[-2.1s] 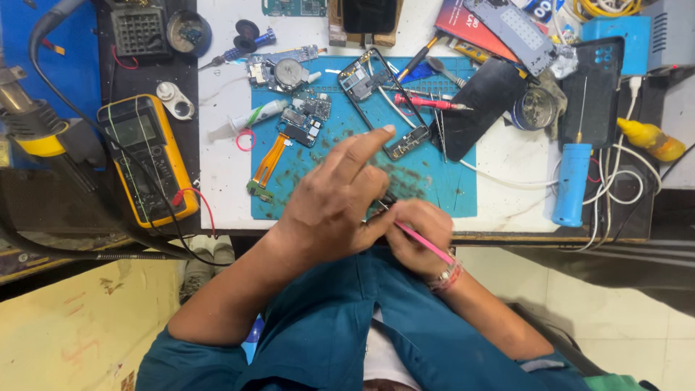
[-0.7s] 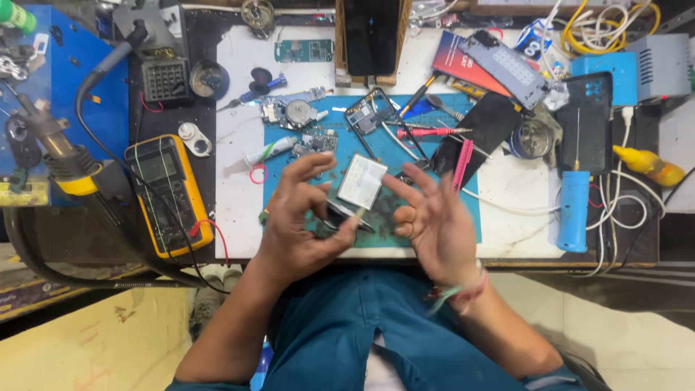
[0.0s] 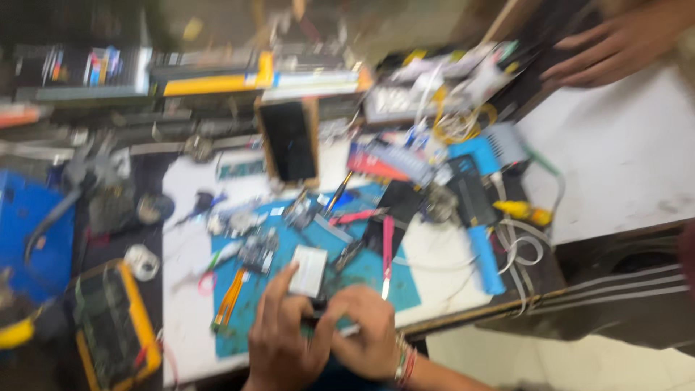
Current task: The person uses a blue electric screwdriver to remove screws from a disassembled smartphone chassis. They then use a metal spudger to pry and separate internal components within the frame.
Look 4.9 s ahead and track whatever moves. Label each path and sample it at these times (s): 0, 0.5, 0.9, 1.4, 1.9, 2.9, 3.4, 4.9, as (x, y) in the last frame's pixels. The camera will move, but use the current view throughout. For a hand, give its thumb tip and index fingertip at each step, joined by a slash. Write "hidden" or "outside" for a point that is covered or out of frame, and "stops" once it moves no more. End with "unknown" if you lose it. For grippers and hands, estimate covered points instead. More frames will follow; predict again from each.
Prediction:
grey and black smartphone chassis: (317, 313) (317, 295) (322, 277) (323, 284) (289, 281) (236, 284) (262, 272) (237, 259)
blue electric screwdriver: (484, 258) (484, 258) (484, 258) (484, 258) (484, 258) (484, 258) (484, 258) (355, 310)
white-backed phone display panel: hidden (312, 306) (318, 284) hidden hidden (417, 212) (400, 161) (400, 161)
left hand: (331, 308)/(306, 307) (301, 306)/(308, 277) (281, 253)/(315, 248) (280, 255)/(326, 254) (231, 257)/(302, 257) (149, 294)/(229, 247) (193, 260)/(264, 230) (169, 251)/(242, 217)
right hand: (325, 324)/(331, 308) (334, 312)/(349, 303) (337, 295)/(344, 284) (339, 312)/(358, 305) (376, 342)/(375, 334) (428, 248)/(434, 242) (460, 238)/(492, 215) (350, 320)/(357, 293)

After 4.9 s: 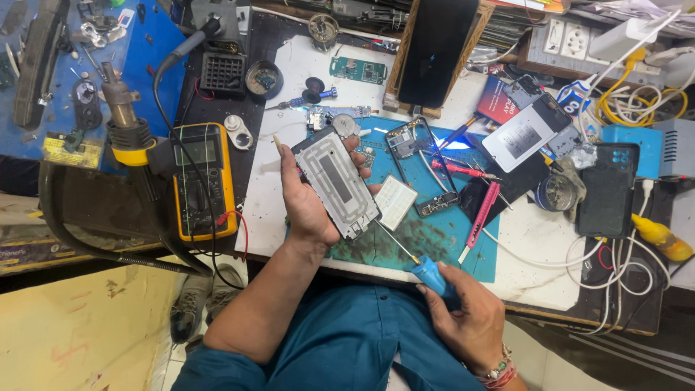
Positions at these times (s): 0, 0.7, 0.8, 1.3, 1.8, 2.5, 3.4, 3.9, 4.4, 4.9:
blue electric screwdriver: (432, 278) (426, 282) (424, 282) (419, 284) (414, 287) (409, 285) (403, 282) (401, 280) (404, 281) (406, 283)
left hand: (275, 149)/(355, 140) (271, 155)/(345, 141) (272, 157)/(345, 140) (267, 160)/(338, 141) (261, 162)/(331, 138) (255, 165)/(321, 137) (255, 179)/(331, 144) (256, 183)/(336, 146) (270, 173)/(350, 152) (272, 173)/(349, 150)
right hand: (424, 286)/(443, 264) (418, 292)/(436, 268) (416, 293)/(435, 269) (411, 296)/(429, 271) (407, 300)/(423, 273) (403, 301)/(410, 275) (395, 296)/(402, 269) (394, 296)/(399, 269) (395, 294)/(407, 267) (399, 298)/(410, 272)

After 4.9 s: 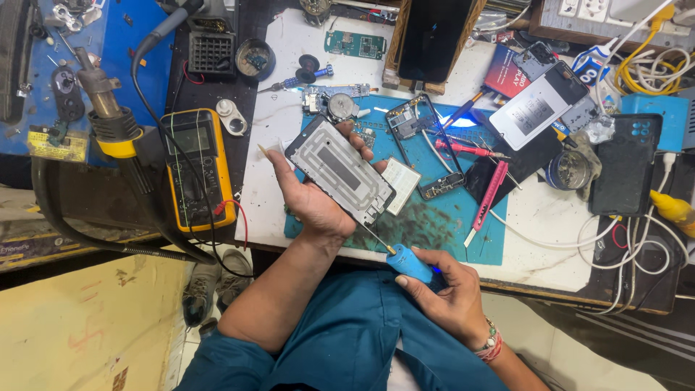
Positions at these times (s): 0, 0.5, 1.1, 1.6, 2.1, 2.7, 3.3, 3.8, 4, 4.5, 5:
blue electric screwdriver: (409, 264) (406, 262) (403, 262) (401, 261) (399, 258) stops
left hand: (263, 153)/(346, 126) (264, 159)/(329, 126) (270, 162)/(331, 128) (277, 163)/(336, 131) (282, 166)/(338, 130) (286, 168)/(339, 130) (289, 173)/(332, 130) (294, 173)/(332, 131) (294, 173)/(331, 132) (294, 176)/(331, 131) (297, 180)/(337, 132)
right hand: (401, 280)/(414, 253) (398, 279)/(409, 252) (396, 279)/(404, 251) (394, 277)/(402, 250) (392, 275)/(399, 247) (390, 275)/(396, 246) (390, 275)/(394, 247) stops

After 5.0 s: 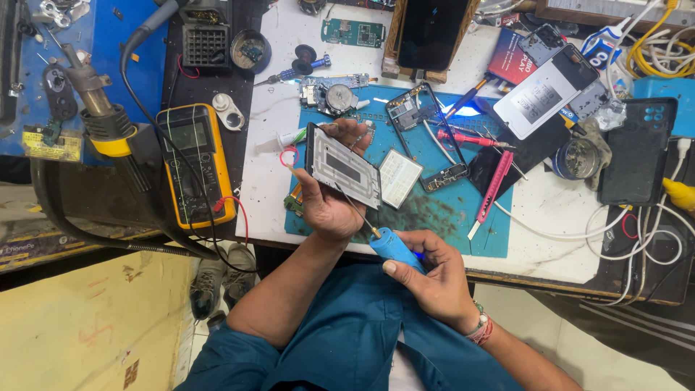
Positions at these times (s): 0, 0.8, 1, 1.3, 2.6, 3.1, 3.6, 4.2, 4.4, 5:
grey and black smartphone chassis: (343, 167) (347, 169) (347, 170) (348, 170) (353, 172) (359, 176) (363, 179) (337, 187) (324, 180) (310, 173)
blue electric screwdriver: (395, 250) (393, 251) (393, 251) (393, 251) (394, 252) (396, 256) (399, 262) (411, 269) (412, 267) (428, 251)
left hand: (293, 174)/(334, 124) (302, 177)/(340, 126) (303, 177)/(341, 126) (305, 178)/(343, 127) (321, 185)/(344, 133) (329, 190)/(348, 138) (338, 199)/(355, 144) (302, 215)/(330, 146) (265, 196)/(315, 135) (236, 159)/(311, 129)
right hand: (388, 268)/(392, 239) (387, 270)/(391, 239) (388, 269)/(392, 239) (389, 269)/(391, 239) (389, 272)/(392, 241) (392, 275)/(396, 245) (396, 283)/(397, 249) (404, 287)/(415, 257) (405, 283)/(418, 254) (420, 263)/(440, 241)

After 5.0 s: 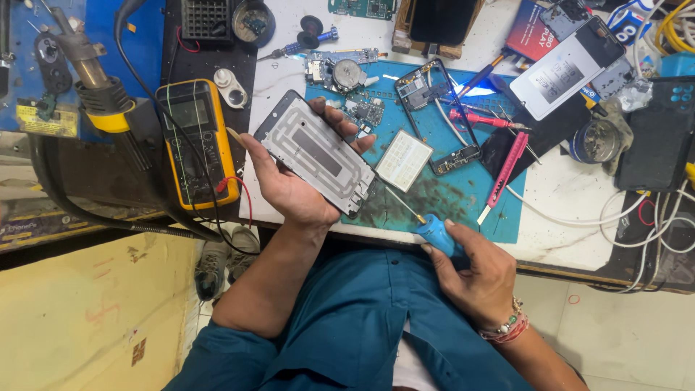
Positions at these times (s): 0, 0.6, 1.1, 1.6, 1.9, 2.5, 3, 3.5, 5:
grey and black smartphone chassis: (315, 153) (318, 153) (320, 153) (317, 151) (317, 151) (313, 147) (317, 155) (326, 188) (329, 139)
blue electric screwdriver: (437, 236) (438, 239) (437, 241) (432, 247) (430, 249) (427, 252) (421, 252) (416, 254) (433, 242)
left hand: (236, 137)/(316, 104) (243, 128)/(324, 104) (246, 129)/(327, 105) (243, 132)/(321, 105) (241, 133)/(319, 104) (231, 139)/(313, 104) (252, 176)/(308, 115) (316, 255)/(300, 155) (252, 138)/(332, 87)
right hand: (428, 247)/(450, 225) (430, 250)/(452, 227) (428, 253)/(450, 229) (424, 259)/(444, 234) (422, 263)/(440, 236) (418, 268)/(436, 240) (412, 269)/(425, 241) (415, 275)/(414, 238) (424, 255)/(445, 230)

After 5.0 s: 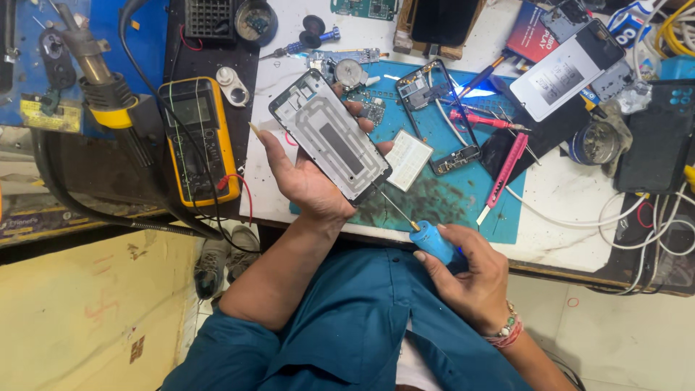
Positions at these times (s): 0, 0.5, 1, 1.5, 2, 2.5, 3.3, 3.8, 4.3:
grey and black smartphone chassis: (330, 138) (323, 138) (324, 138) (324, 137) (321, 137) (319, 136) (316, 136) (323, 139) (332, 142)
blue electric screwdriver: (432, 242) (424, 246) (423, 248) (421, 249) (419, 250) (417, 248) (409, 245) stops
left hand: (254, 136)/(334, 87) (253, 141)/(326, 90) (252, 146)/(325, 90) (253, 145)/(325, 90) (248, 152)/(314, 90) (244, 159)/(313, 95) (238, 167)/(309, 94) (246, 172)/(317, 95) (255, 177)/(333, 99)
right hand: (423, 255)/(444, 230) (412, 258)/(434, 234) (412, 261)/(433, 235) (409, 262)/(430, 237) (408, 265)/(425, 237) (408, 265)/(422, 236) (401, 262)/(409, 235) stops

